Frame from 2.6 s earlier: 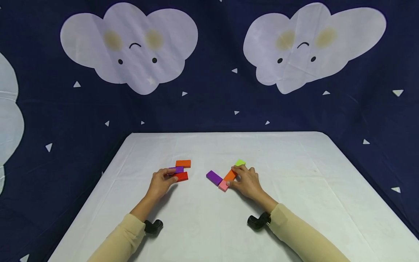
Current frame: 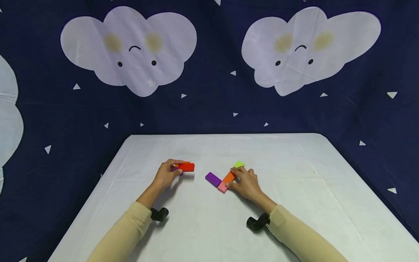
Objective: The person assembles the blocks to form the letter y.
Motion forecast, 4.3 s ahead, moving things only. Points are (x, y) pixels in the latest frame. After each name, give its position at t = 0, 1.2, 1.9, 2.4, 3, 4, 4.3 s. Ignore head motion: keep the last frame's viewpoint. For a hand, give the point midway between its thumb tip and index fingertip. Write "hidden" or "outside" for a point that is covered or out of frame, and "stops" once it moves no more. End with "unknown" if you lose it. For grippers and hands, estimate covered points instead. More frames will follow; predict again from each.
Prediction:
red block: (187, 167) (200, 169) (202, 171) stops
left hand: (183, 167) (198, 167) (198, 166) (197, 166) (199, 168) stops

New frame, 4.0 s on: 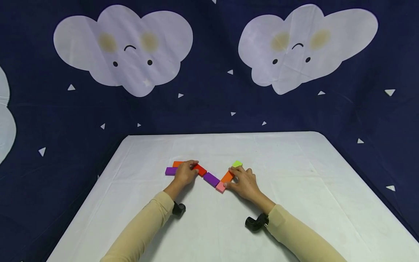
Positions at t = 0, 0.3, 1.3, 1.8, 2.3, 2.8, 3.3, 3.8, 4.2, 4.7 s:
left hand: (198, 166) (199, 166) (200, 164) (188, 162) (172, 162) (167, 165) (170, 168) (170, 171) (168, 171) (164, 170)

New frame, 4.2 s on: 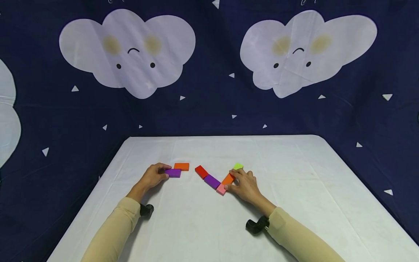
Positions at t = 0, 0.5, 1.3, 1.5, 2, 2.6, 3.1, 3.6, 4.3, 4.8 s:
purple block: (173, 173) (169, 171) (178, 182) (183, 184) (195, 191) (206, 195) (211, 197) stops
left hand: (169, 172) (165, 171) (174, 183) (180, 186) (192, 195) (203, 199) (209, 201) stops

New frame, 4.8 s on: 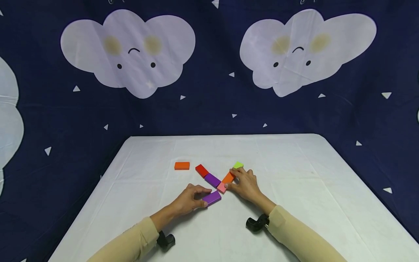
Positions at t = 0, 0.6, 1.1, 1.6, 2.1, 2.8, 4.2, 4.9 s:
left hand: (210, 198) (210, 200) (210, 201) (214, 201) (213, 200) (213, 201) (184, 164) (181, 164)

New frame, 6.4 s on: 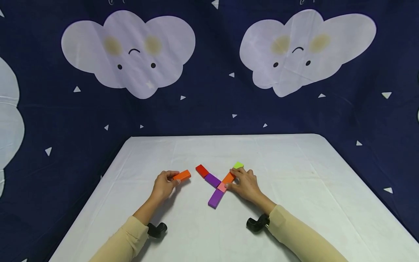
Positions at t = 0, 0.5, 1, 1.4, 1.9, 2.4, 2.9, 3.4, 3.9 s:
orange block: (182, 176) (191, 195) (196, 209) (199, 213) (201, 215) (201, 216) (201, 216) (206, 216) hidden
left hand: (179, 177) (189, 198) (197, 211) (201, 216) (201, 213) (200, 213) (202, 215) (207, 215) unknown

